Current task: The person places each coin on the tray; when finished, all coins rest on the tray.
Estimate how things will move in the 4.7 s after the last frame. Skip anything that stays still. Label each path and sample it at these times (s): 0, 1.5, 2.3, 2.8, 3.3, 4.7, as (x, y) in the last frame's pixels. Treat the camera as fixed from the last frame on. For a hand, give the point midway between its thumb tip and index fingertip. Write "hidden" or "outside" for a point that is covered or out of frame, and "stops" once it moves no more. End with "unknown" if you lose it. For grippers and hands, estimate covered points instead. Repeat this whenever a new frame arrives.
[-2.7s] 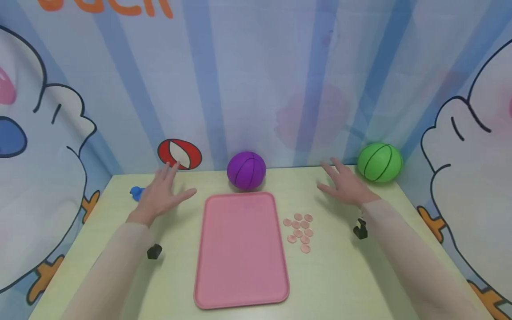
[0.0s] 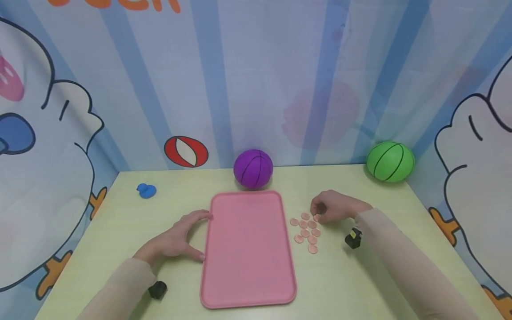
small copper coin: (316, 218) (317, 217) (293, 212) (267, 210) (248, 214) (235, 218)
right hand: (313, 213) (312, 213) (289, 208) (264, 206) (246, 210) (236, 213)

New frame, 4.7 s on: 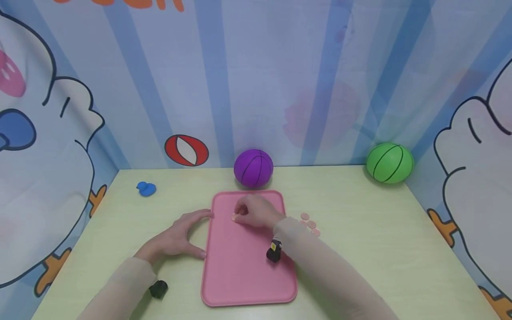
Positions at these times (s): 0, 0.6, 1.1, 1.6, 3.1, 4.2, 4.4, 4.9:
right hand: (236, 213) (254, 211) (284, 206) (300, 211) stops

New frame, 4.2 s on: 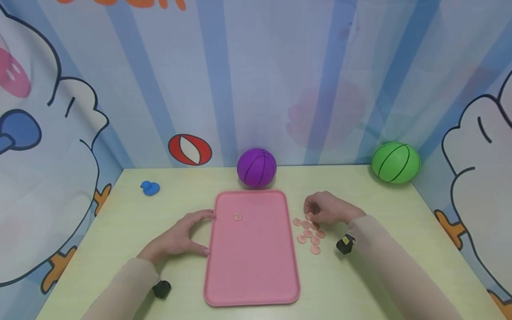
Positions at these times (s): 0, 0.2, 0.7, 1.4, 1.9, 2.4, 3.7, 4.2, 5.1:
small copper coin: (309, 216) (309, 215) (308, 215) (309, 215) (309, 215) (308, 215) (272, 210) (258, 215) (252, 216)
right hand: (305, 212) (305, 212) (305, 212) (304, 212) (304, 211) (303, 211) (269, 207) (256, 211) (253, 212)

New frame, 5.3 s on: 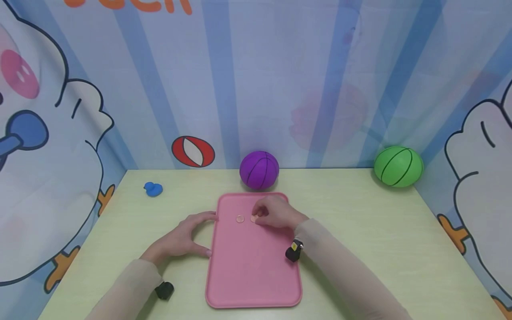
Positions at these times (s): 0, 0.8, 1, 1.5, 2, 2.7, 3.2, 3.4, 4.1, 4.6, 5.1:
right hand: (254, 214) (257, 214) (261, 214) (281, 208) (297, 215) (295, 220) (296, 219) (296, 219) (298, 216) stops

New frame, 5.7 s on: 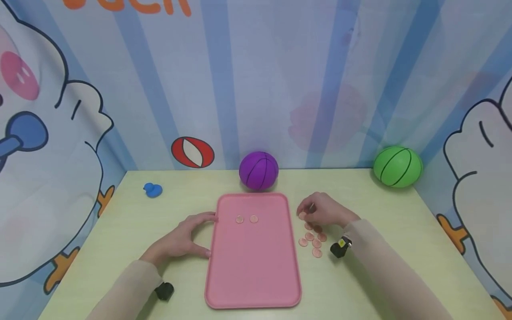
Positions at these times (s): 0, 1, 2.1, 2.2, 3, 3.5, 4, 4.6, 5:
small copper coin: (302, 215) (304, 214) (300, 213) (297, 211) (270, 217) stops
right hand: (296, 212) (298, 210) (293, 209) (291, 207) (267, 213) stops

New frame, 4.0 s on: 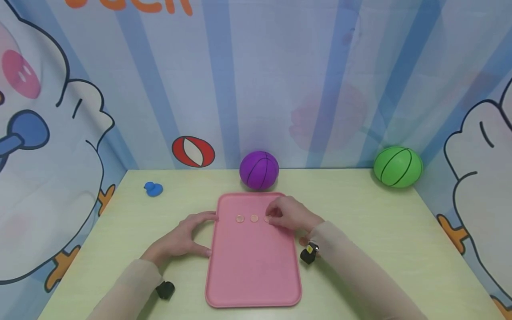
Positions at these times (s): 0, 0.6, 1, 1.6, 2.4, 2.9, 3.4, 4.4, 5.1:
right hand: (266, 214) (266, 213) (266, 213) (284, 207) (302, 218) stops

